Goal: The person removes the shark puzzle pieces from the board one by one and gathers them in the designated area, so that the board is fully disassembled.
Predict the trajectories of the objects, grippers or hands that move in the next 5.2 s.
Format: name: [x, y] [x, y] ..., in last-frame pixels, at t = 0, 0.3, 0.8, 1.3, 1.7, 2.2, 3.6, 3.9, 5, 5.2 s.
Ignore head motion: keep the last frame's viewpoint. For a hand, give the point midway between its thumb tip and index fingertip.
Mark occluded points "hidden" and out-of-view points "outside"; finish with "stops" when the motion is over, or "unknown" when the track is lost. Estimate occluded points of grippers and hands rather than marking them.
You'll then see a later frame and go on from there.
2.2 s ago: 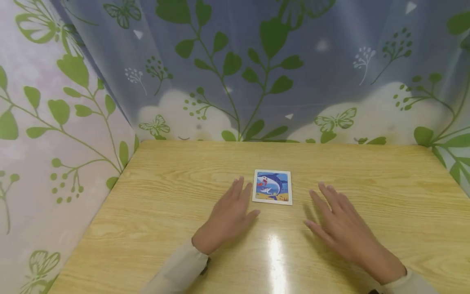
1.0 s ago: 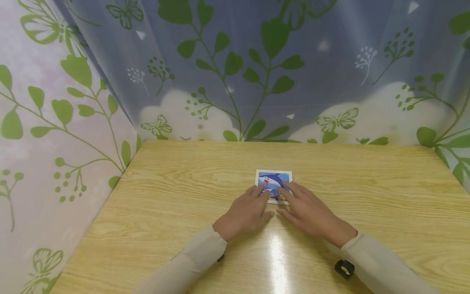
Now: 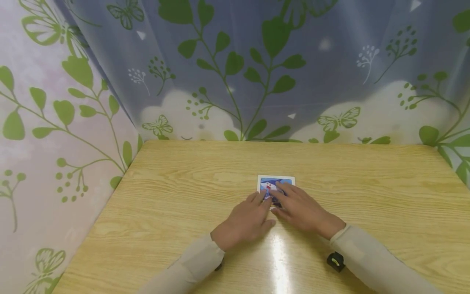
blue and white corner puzzle piece: [265, 181] [265, 182] [265, 182] [265, 182] [265, 182] [265, 182] [264, 181] [265, 181] [263, 182] [254, 180]
left hand: [271, 205] [266, 198] [260, 185] [260, 181] [262, 181] [263, 181] [263, 181] [263, 181] [258, 175] [251, 175]

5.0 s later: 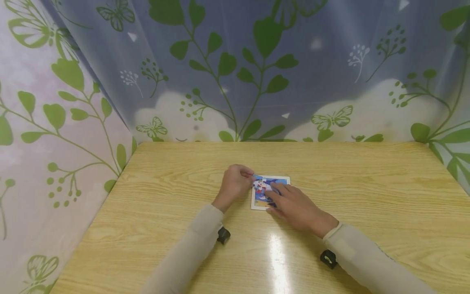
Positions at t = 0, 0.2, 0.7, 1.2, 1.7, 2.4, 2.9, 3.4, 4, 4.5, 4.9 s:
blue and white corner puzzle piece: [258, 182] [249, 181] [229, 179] [214, 180] stops
left hand: [253, 176] [246, 175] [226, 174] [212, 176] [210, 177] [215, 177] [240, 179] [257, 188] stops

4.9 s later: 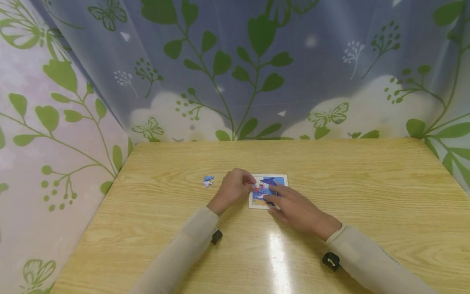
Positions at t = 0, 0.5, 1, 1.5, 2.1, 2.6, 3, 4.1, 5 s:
red and blue puzzle piece: [259, 190] [258, 189] [251, 190] [233, 191] [212, 194] [207, 193] [206, 191] hidden [208, 192]
left hand: [253, 184] [254, 183] [248, 182] [230, 184] [210, 187] [204, 186] [206, 186] [235, 188] [255, 196]

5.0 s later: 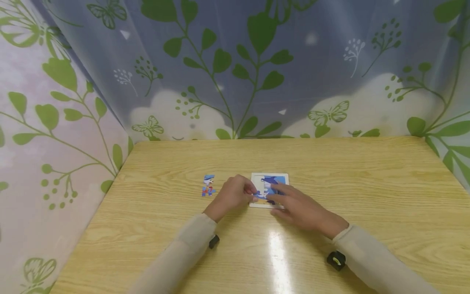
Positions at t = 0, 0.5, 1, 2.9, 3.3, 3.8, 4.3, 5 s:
yellow and blue corner puzzle piece: [259, 198] [260, 198] [260, 198] [209, 202] [206, 204] [206, 203] [206, 203] hidden
left hand: [255, 195] [255, 195] [256, 195] [208, 195] [204, 197] [204, 198] [206, 196] [236, 182]

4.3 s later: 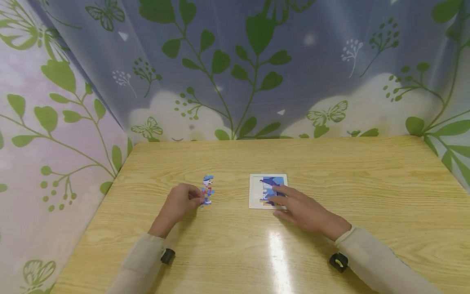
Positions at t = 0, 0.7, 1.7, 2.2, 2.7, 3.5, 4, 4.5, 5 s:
dark blue puzzle piece: [268, 180] [268, 180] [269, 181] [269, 181] [268, 180] [250, 179] [231, 180] [222, 179] [222, 180]
left hand: [205, 197] [235, 182] [260, 180] [260, 179] [260, 178] [242, 177] [225, 178] [217, 178] [217, 178]

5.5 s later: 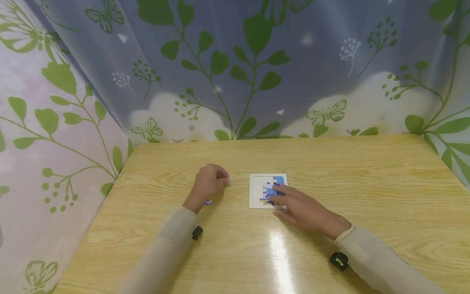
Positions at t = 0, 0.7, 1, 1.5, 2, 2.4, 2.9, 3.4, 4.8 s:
white and light blue puzzle piece: [268, 191] [268, 191] [269, 191] [269, 191] [269, 191] [269, 190] [264, 185] [241, 188] [221, 193]
left hand: [230, 178] [260, 186] [264, 187] [263, 187] [264, 186] [265, 184] [260, 179] [240, 181] [221, 186]

